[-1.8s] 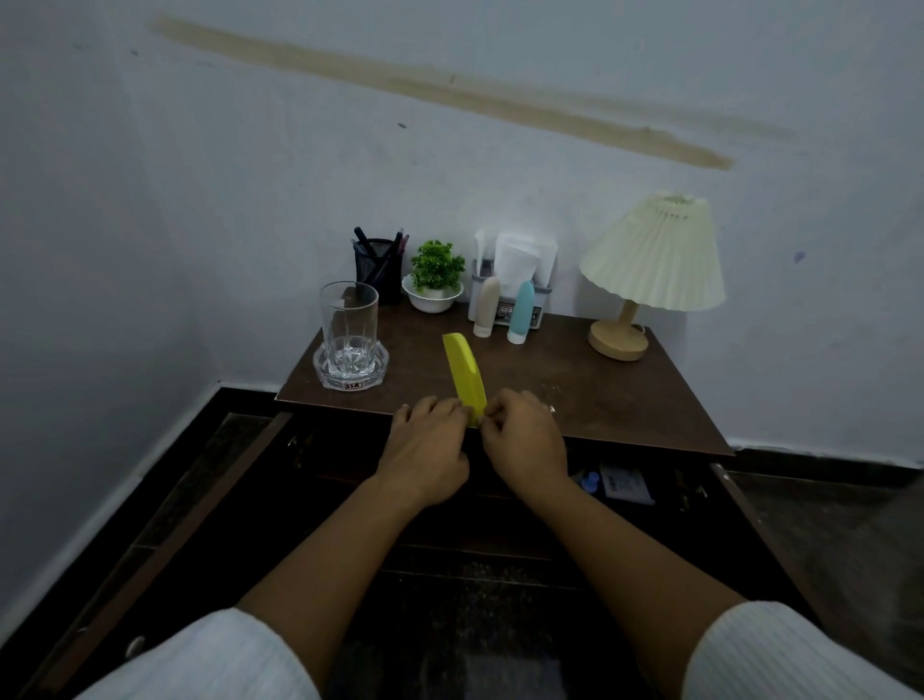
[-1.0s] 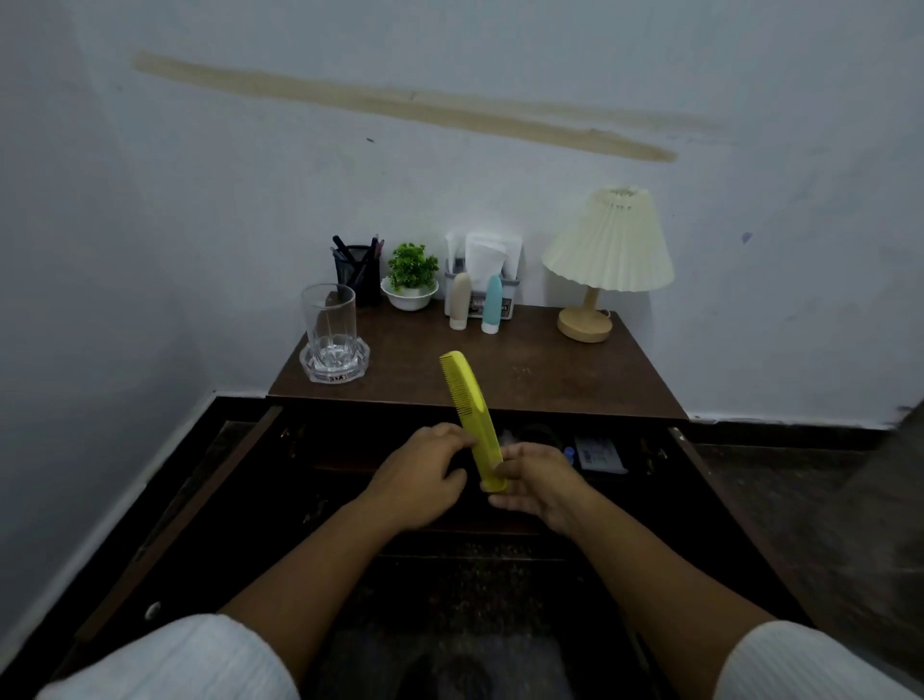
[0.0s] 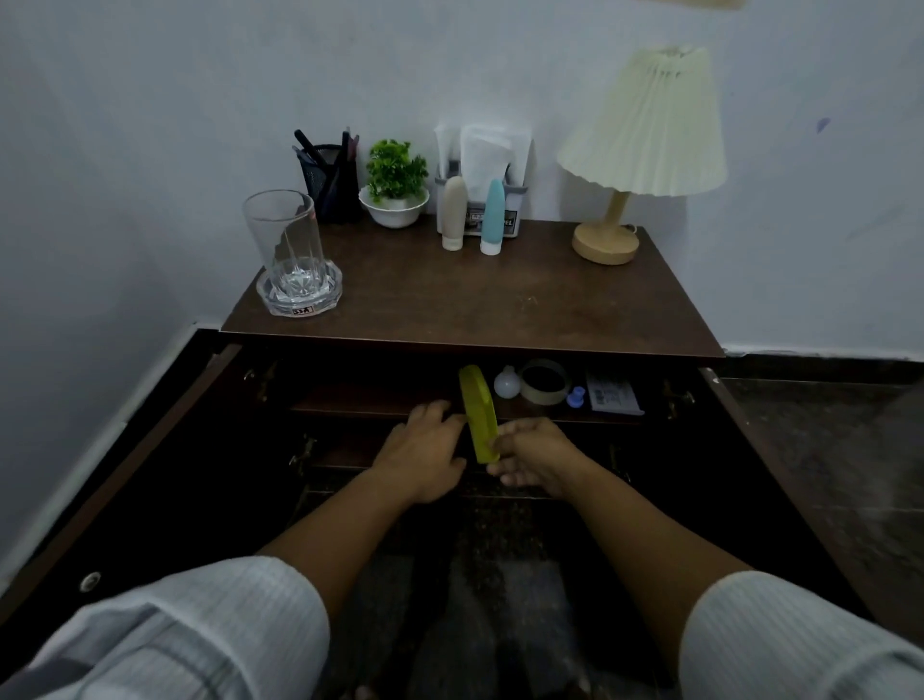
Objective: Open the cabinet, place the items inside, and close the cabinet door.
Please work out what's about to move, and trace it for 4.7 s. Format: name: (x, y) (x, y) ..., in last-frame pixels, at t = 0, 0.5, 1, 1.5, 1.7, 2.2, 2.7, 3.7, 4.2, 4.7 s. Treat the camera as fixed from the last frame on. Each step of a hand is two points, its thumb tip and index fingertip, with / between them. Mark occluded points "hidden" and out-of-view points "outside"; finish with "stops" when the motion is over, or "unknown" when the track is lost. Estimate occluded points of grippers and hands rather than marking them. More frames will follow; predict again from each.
yellow comb: (478, 413) (471, 391) (483, 393) stops
beige squeeze bottle: (453, 212) (453, 212) (453, 212) (453, 212) (453, 212) (454, 208) (464, 224) (422, 396) (427, 377) (427, 377)
blue squeeze bottle: (494, 217) (494, 217) (494, 217) (494, 217) (494, 217) (493, 213) (486, 226) (480, 402) (458, 380) (454, 379)
left hand: (464, 459)/(464, 410) (440, 457)/(435, 407) (438, 461)/(434, 405) (447, 444)/(447, 400) (449, 364)/(452, 346) (462, 211)/(432, 190) (464, 234)/(451, 220) (420, 401)/(412, 390) (430, 381)/(415, 371) (429, 420)/(404, 404)
right hand: (491, 448)/(492, 441) (476, 461)/(468, 428) (471, 460)/(478, 404) (462, 443)/(463, 411) (469, 358)/(469, 344) (493, 222)/(517, 209) (485, 242)/(495, 227) (476, 413)/(483, 399) (454, 385)/(464, 378) (453, 416)/(465, 394)

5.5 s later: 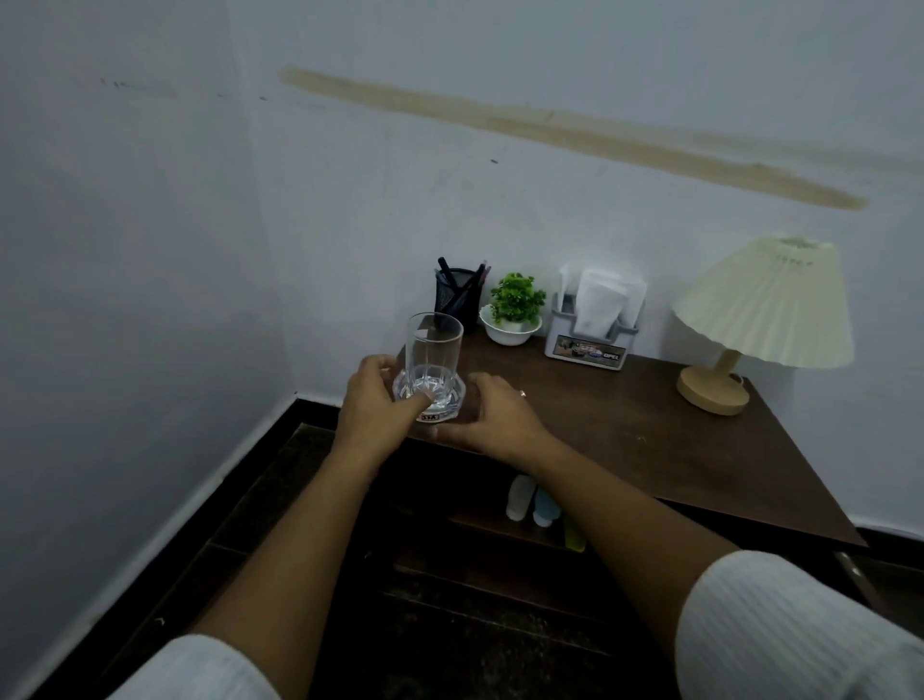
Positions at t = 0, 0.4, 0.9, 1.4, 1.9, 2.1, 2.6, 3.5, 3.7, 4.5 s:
drinking glass with glass coaster: (432, 369) (430, 364) (474, 419) (489, 562) (461, 511) (456, 504) (441, 488) (446, 475) stops
left cabinet door: (264, 570) (264, 570) (264, 570) (264, 570) (264, 570) (264, 570) (264, 570) (264, 570) (264, 570) (326, 639)
left hand: (433, 391)/(403, 362) (445, 384)/(419, 354) (491, 453)/(464, 402) (508, 615)/(487, 538) (471, 550)/(457, 498) (466, 538)/(451, 489) (455, 505)/(419, 483) (426, 513)/(411, 479) (414, 519)/(422, 489) (269, 626)/(299, 628)
right hand: (422, 424)/(443, 391) (416, 413)/(433, 371) (445, 487)/(461, 419) (467, 666)/(481, 558) (440, 579)/(457, 512) (437, 561)/(455, 511) (463, 524)/(475, 507) (461, 532)/(462, 498) (457, 539)/(450, 508) (308, 685)/(308, 678)

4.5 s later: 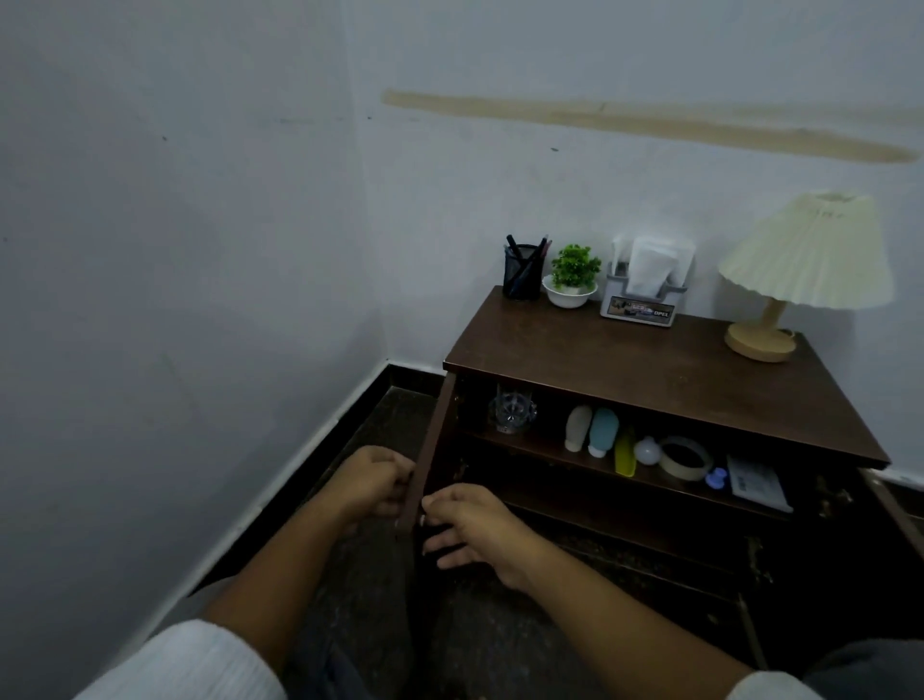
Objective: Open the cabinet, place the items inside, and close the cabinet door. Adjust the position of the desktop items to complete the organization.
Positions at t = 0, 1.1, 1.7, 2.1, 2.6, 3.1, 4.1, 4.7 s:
left cabinet door: (430, 498) (516, 447) (528, 450) stops
right cabinet door: (881, 563) (881, 563) outside (892, 661) (753, 559) (718, 523) (686, 518) (686, 518)
left hand: (397, 475)/(416, 478) (620, 445)/(611, 421) (860, 601)/(876, 587) (911, 660)/(923, 641) (730, 545)/(758, 557) (649, 464)/(653, 450) (622, 422)/(605, 406) (633, 329)/(603, 303)
right hand: (425, 504)/(423, 508) (649, 448)/(640, 439) outside outside (771, 574)/(761, 582) (675, 493)/(668, 485) (640, 443)/(647, 426) (663, 335)/(684, 315)

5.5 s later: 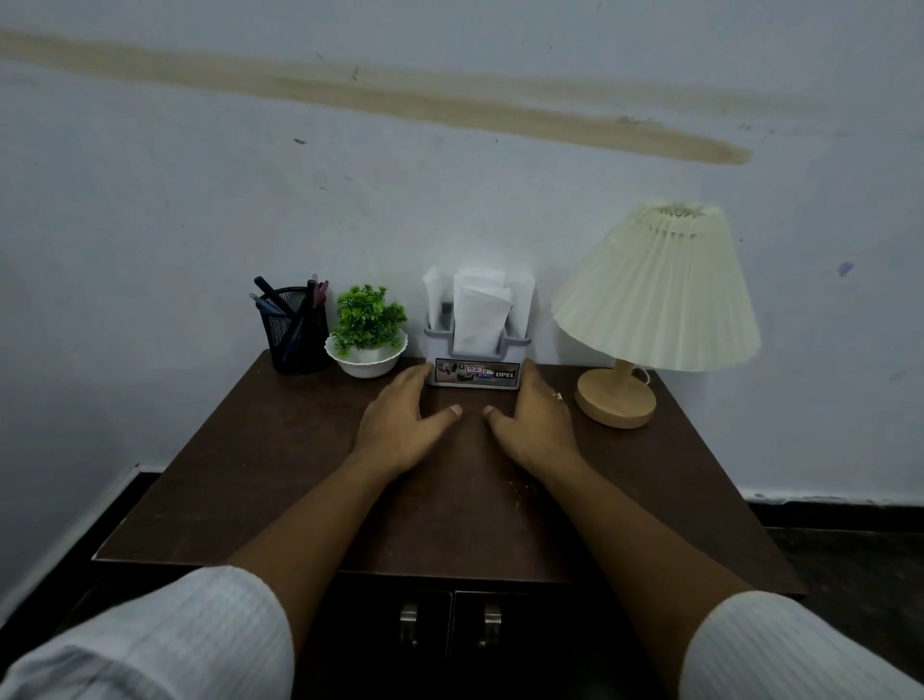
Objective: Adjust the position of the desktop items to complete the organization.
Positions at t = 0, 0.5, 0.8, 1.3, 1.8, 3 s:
left hand: (457, 403)/(428, 359) (351, 396)/(323, 365) (361, 386)/(334, 337) (360, 385)/(340, 341) (290, 366)/(272, 333) (582, 463)/(573, 408)
right hand: (487, 406)/(519, 367) (398, 428)/(412, 381) (367, 413)/(381, 373) (367, 408)/(385, 376) (300, 407)/(312, 363) (623, 443)/(640, 407)

